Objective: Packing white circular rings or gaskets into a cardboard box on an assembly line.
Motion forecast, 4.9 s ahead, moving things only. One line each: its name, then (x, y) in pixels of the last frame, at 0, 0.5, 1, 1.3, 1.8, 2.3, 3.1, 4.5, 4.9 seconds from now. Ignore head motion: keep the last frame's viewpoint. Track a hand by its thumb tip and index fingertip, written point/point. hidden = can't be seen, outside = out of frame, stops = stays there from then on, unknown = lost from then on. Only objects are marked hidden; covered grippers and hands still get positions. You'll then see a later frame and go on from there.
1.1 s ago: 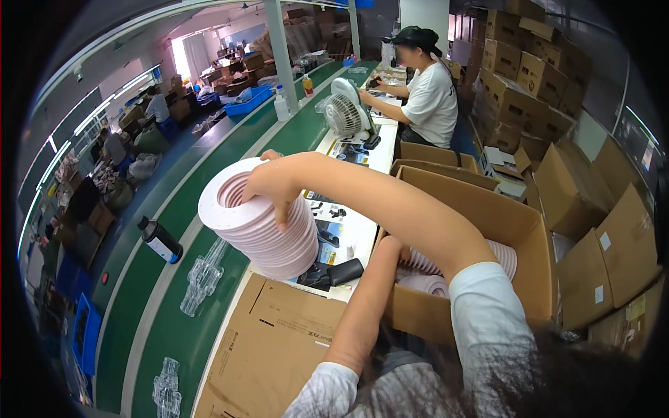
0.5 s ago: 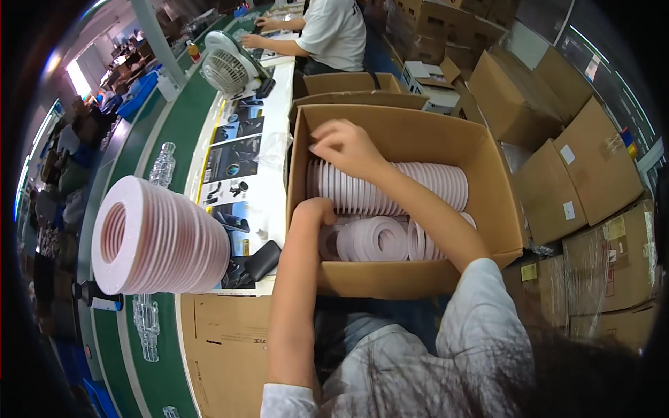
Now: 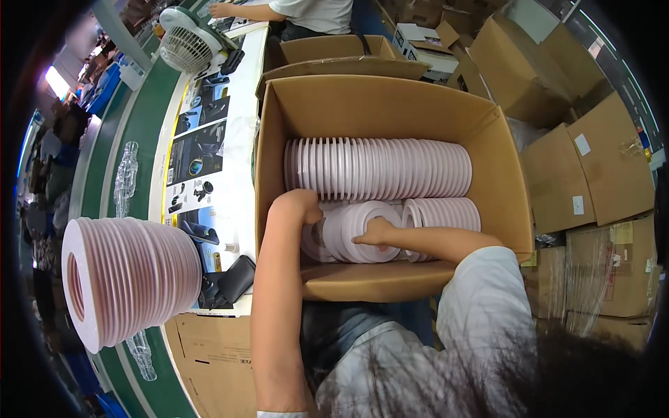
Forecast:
white plastic ring: (374, 231) (383, 229) (388, 193) (402, 179) (446, 169) (451, 159) (447, 128) (75, 281) (75, 281)
right hand: (354, 241)/(377, 239) (371, 239)/(386, 239) (415, 203)/(399, 201) (425, 163)/(411, 172) (456, 174)/(453, 165) (460, 182)/(452, 170) (436, 152)/(437, 147) (57, 215)/(74, 197) (341, 175)/(340, 172)

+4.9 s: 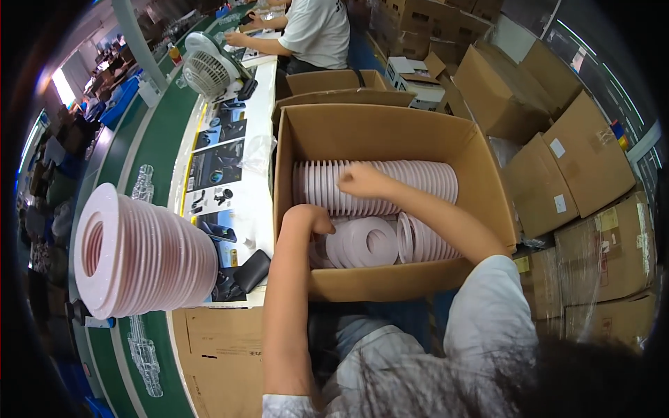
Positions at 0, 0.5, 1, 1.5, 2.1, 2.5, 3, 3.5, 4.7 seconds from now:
white plastic ring: (371, 241) (371, 245) (359, 204) (434, 126) (432, 139) (447, 135) (432, 160) (441, 160) (238, 379)
left hand: (328, 232)/(319, 235) (315, 231)/(309, 227) (316, 221)/(308, 220) (321, 222)/(315, 219) (323, 222)/(316, 218) (324, 222)/(318, 218) (322, 226)/(316, 224) (324, 220)/(317, 219) (218, 356)/(199, 342)
right hand: (338, 187)/(337, 186) (361, 240)/(357, 238) (386, 209)/(380, 204) (438, 144)/(439, 138) (450, 142)/(444, 133) (441, 161)/(439, 154) (428, 193)/(425, 184) (430, 195)/(429, 184) (249, 340)/(237, 336)

